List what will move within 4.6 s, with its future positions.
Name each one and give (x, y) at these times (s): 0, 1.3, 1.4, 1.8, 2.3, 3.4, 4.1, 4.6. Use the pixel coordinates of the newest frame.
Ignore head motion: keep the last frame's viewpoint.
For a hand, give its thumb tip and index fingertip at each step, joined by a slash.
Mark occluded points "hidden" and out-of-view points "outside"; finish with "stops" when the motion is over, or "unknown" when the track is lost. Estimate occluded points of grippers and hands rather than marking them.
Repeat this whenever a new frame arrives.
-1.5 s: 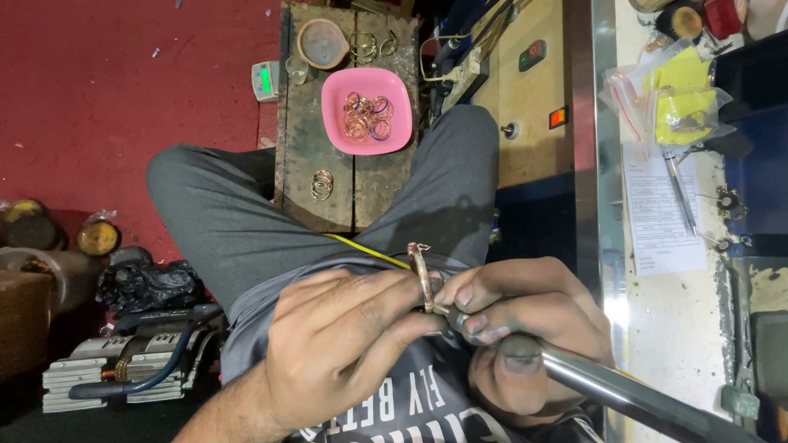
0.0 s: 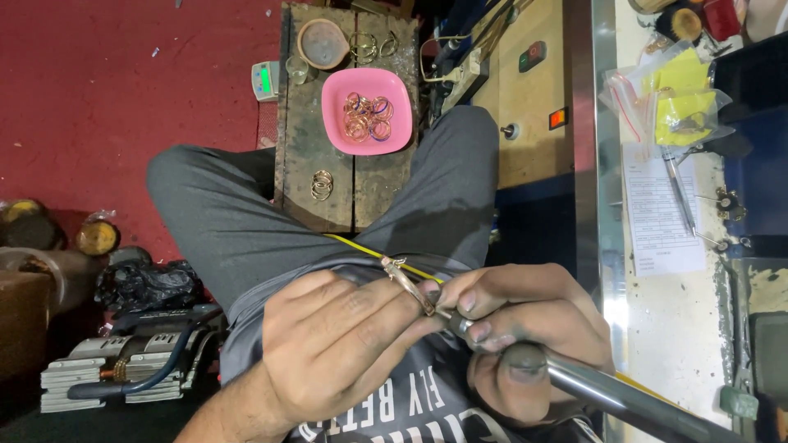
metal rotary tool handpiece: (587, 383) (584, 386) (586, 379) (579, 381) (581, 376) (575, 374) (574, 374) (581, 378)
right hand: (530, 349)/(487, 339) (525, 351)/(480, 335) (527, 347)/(483, 332) (517, 343)/(479, 333) (514, 339)/(478, 330) (506, 339)/(471, 323) (507, 338)/(472, 323) (514, 344)/(477, 330)

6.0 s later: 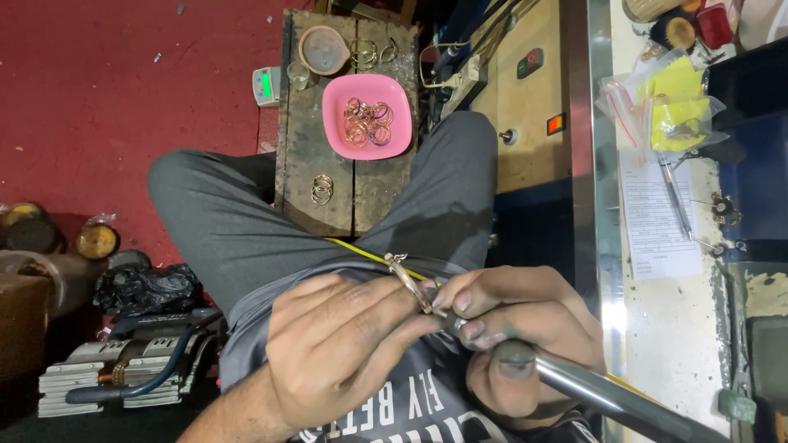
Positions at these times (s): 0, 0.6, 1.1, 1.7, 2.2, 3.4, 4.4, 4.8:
metal rotary tool handpiece: (577, 381) (578, 380) (578, 377) (579, 377) (582, 380) (585, 378) (583, 375) (598, 387)
left hand: (437, 319)/(422, 299) (438, 315)/(422, 300) (439, 313)/(420, 303) (440, 318)/(421, 301) (440, 328)/(425, 299) (441, 334)/(430, 300) (430, 315)/(408, 287) (434, 312)/(415, 288)
right hand: (514, 343)/(477, 333) (510, 343)/(477, 332) (508, 343)/(474, 327) (511, 341)/(476, 328) (517, 348)/(482, 336) (522, 351)/(483, 334) (527, 360)/(482, 325) (548, 362)/(496, 326)

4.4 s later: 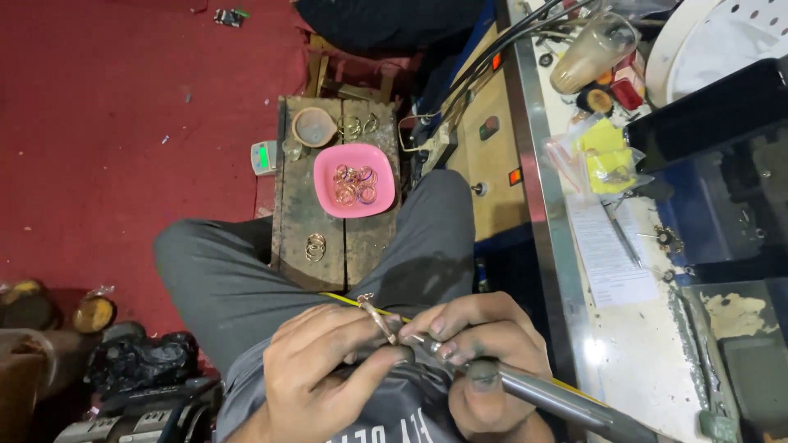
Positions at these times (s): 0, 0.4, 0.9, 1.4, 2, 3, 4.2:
small gold bangle: (379, 320) (384, 317) (385, 309) (387, 306) (380, 316) (370, 318) (378, 318)
metal rotary tool handpiece: (532, 389) (545, 399) (538, 400) (532, 391) (521, 388) (572, 413) (516, 401)
left hand: (408, 351)/(387, 327) (412, 349)/(393, 327) (407, 340)/(397, 310) (407, 335)/(393, 321) (410, 341)/(390, 331) (398, 347)/(382, 332) (405, 343)/(388, 325)
right hand: (481, 377)/(450, 355) (499, 378)/(462, 354) (491, 381)/(454, 356) (482, 370)/(452, 352) (465, 362)/(438, 351) (552, 373)/(513, 339) (475, 386)/(443, 359)

